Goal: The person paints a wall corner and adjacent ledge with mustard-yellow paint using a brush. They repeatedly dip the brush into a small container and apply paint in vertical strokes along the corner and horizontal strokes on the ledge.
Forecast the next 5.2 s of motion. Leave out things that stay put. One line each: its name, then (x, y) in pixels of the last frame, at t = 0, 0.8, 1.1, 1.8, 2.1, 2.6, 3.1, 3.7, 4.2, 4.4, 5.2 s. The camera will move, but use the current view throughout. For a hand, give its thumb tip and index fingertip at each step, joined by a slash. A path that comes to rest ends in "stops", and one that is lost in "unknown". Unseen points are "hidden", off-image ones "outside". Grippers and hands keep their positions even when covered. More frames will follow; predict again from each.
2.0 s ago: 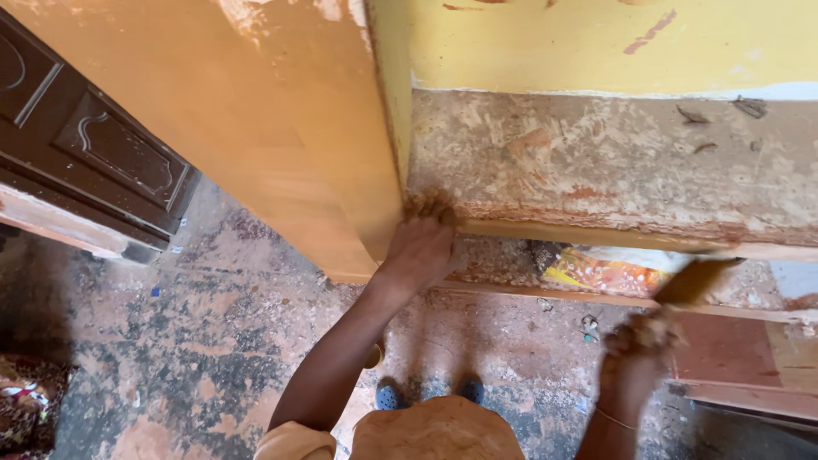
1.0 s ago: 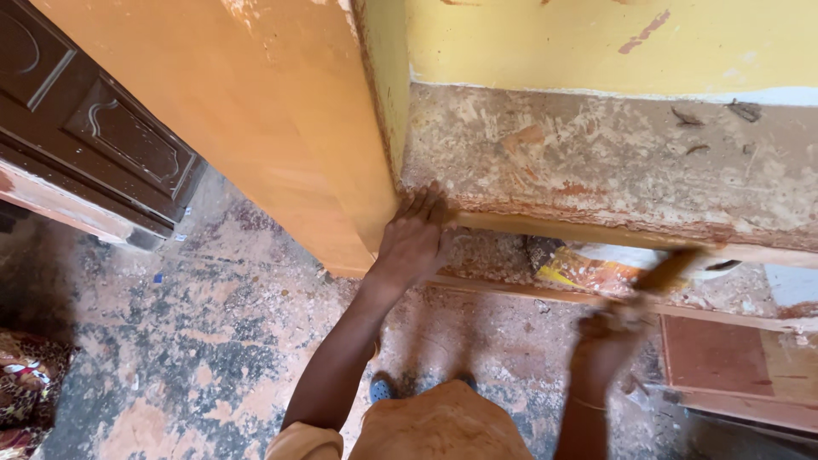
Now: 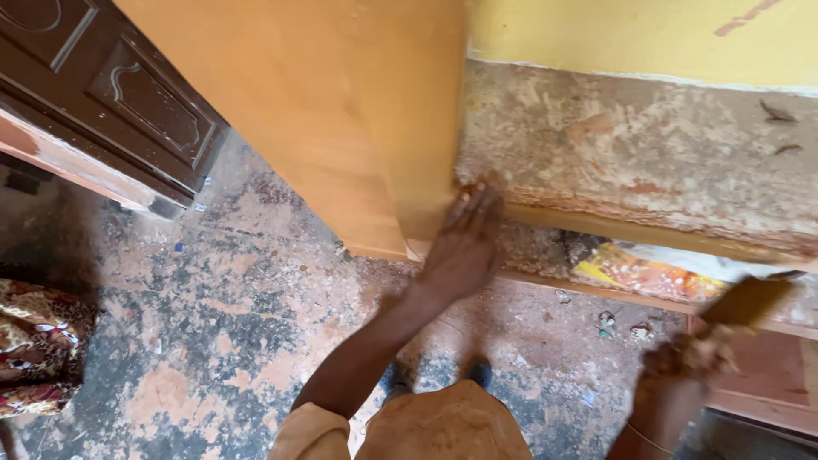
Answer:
wide flat paintbrush: (729, 314) (426, 243) (579, 291) (429, 252) (441, 294) (523, 229) (418, 253) (391, 273) (354, 231) (376, 173) (422, 261)
left hand: (506, 242)/(497, 193) (343, 224)/(336, 187) (374, 225)/(384, 195) (373, 224)/(385, 201) (377, 226)/(386, 203) (388, 227)/(400, 205) (354, 227)/(371, 207) (404, 306)/(403, 292) (366, 276)/(363, 249) (372, 240)/(341, 185) (417, 292)/(412, 266)
right hand: (721, 345)/(710, 328) (445, 279)/(439, 267) (555, 332)/(572, 310) (420, 288)/(431, 277) (434, 320)/(455, 299) (499, 324)/(521, 269) (413, 288)/(424, 264) (396, 323)/(398, 300) (480, 228)/(506, 179) (484, 225)/(511, 181) (489, 226)/(514, 183)

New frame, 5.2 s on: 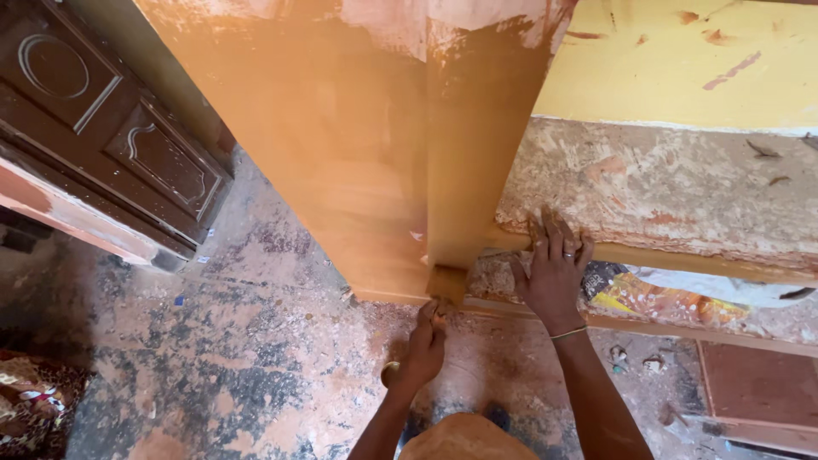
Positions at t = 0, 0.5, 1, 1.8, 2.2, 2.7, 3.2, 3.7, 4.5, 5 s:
wide flat paintbrush: (444, 294) (441, 204) (431, 299) (455, 307) (457, 267) (445, 266) (443, 270) (472, 262) (448, 189) (427, 313)
left hand: (441, 324)/(432, 299) (427, 259)/(423, 233) (427, 335)/(420, 313) (447, 336)/(445, 316) (447, 317)/(444, 287) (441, 305)/(434, 288) (438, 312)/(432, 286) (464, 308)/(458, 281) (431, 270)/(421, 225) (422, 346)/(420, 327)

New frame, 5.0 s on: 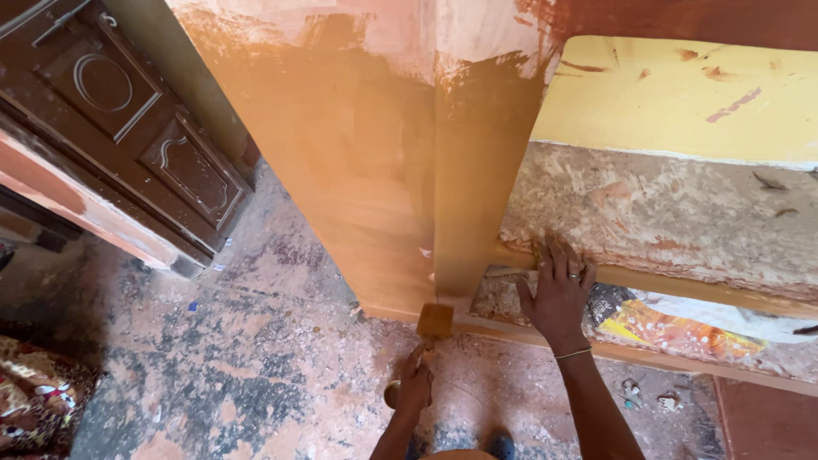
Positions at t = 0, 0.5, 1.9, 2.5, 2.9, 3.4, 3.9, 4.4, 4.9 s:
wide flat paintbrush: (432, 332) (445, 252) (445, 256) (439, 284) (462, 245) (438, 320) (438, 236) (437, 337) (443, 250)
left hand: (426, 365)/(425, 346) (424, 325)/(418, 284) (427, 302)/(437, 287) (431, 328)/(436, 308) (452, 299)/(454, 273) (435, 352)/(441, 353) (422, 300)/(434, 279) (432, 361)/(436, 369) (421, 315)/(434, 287)

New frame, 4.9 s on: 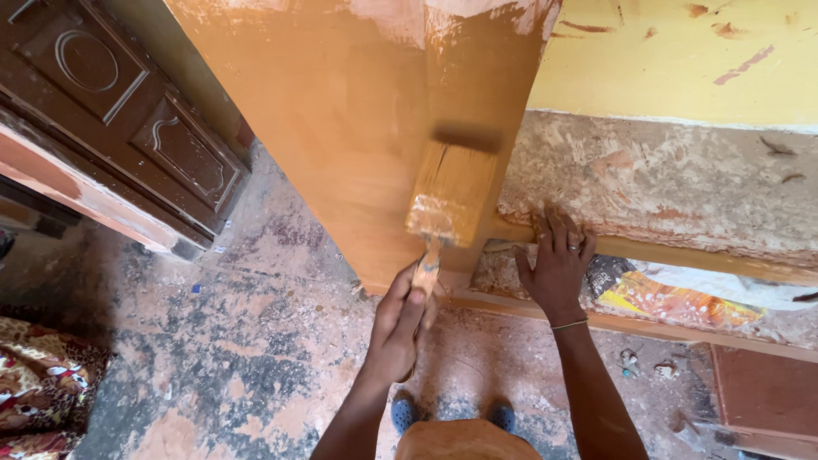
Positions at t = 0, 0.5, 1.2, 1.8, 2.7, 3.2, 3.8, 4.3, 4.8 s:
wide flat paintbrush: (441, 224) (432, 324) (434, 195) (423, 290) (438, 305) (456, 276) (623, 303) (491, 271) (723, 319)
left hand: (419, 290)/(432, 262) (433, 339)/(435, 350) (417, 252)/(434, 245) (421, 322)/(431, 324) (431, 344)/(429, 331) (466, 346)/(459, 315) (439, 279)/(424, 249) (418, 268)/(405, 239) (433, 258)/(421, 230)
right hand: (518, 247)/(541, 214) (518, 247)/(540, 216) (519, 247)/(543, 222) (519, 247)/(543, 221) (522, 253)/(547, 218) (455, 325)/(455, 304) (606, 330)/(611, 321) (482, 328)/(488, 296) (695, 339)/(703, 333)

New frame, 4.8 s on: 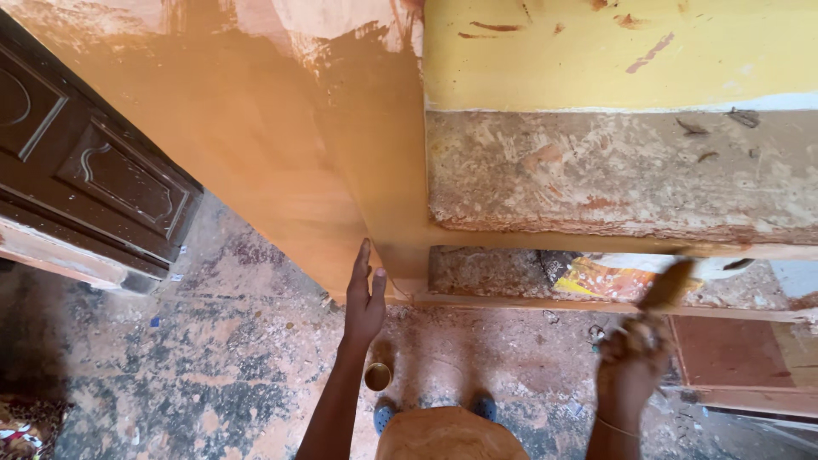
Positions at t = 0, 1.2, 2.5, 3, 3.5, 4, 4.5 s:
wide flat paintbrush: (657, 300) (559, 279) (343, 293) (414, 281) (415, 278) (398, 248) (417, 293)
left hand: (380, 269)/(366, 241) (383, 264)/(364, 238) (313, 257)/(321, 236) (354, 259)/(363, 237) (352, 260)/(364, 238) (333, 259)/(349, 238) (331, 260)/(354, 238)
right hand: (634, 322)/(640, 316) (562, 308)/(546, 299) (356, 338)/(353, 308) (403, 303)/(416, 281) (430, 311)/(418, 305) (394, 289)/(392, 268) (415, 318)/(419, 296)

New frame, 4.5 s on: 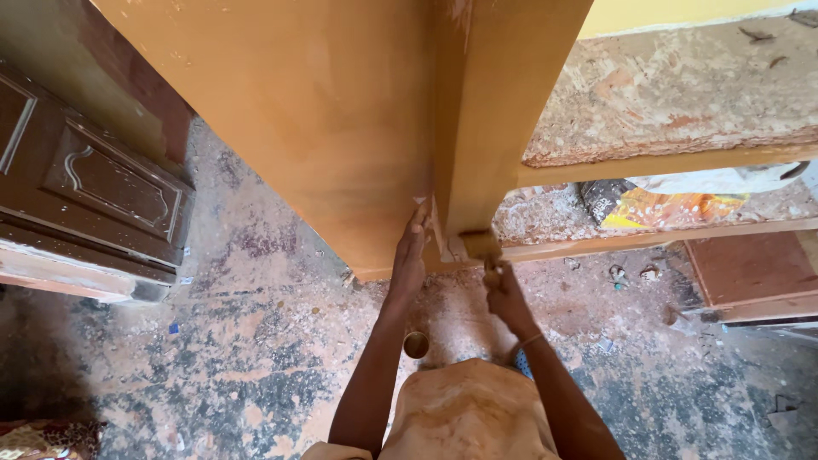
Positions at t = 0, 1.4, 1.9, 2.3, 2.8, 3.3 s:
wide flat paintbrush: (484, 252) (552, 224) (564, 216) (593, 225) (533, 183) (467, 268)
left hand: (414, 227)/(423, 203) (453, 222)/(436, 201) (437, 226)/(422, 204) (447, 228)/(441, 203) (404, 219)/(414, 198) (400, 218)/(409, 197)
right hand: (488, 276)/(486, 254) (567, 254)/(552, 240) (583, 257)/(571, 237) (597, 258)/(587, 245) (543, 276)/(556, 217) (473, 297)/(470, 268)

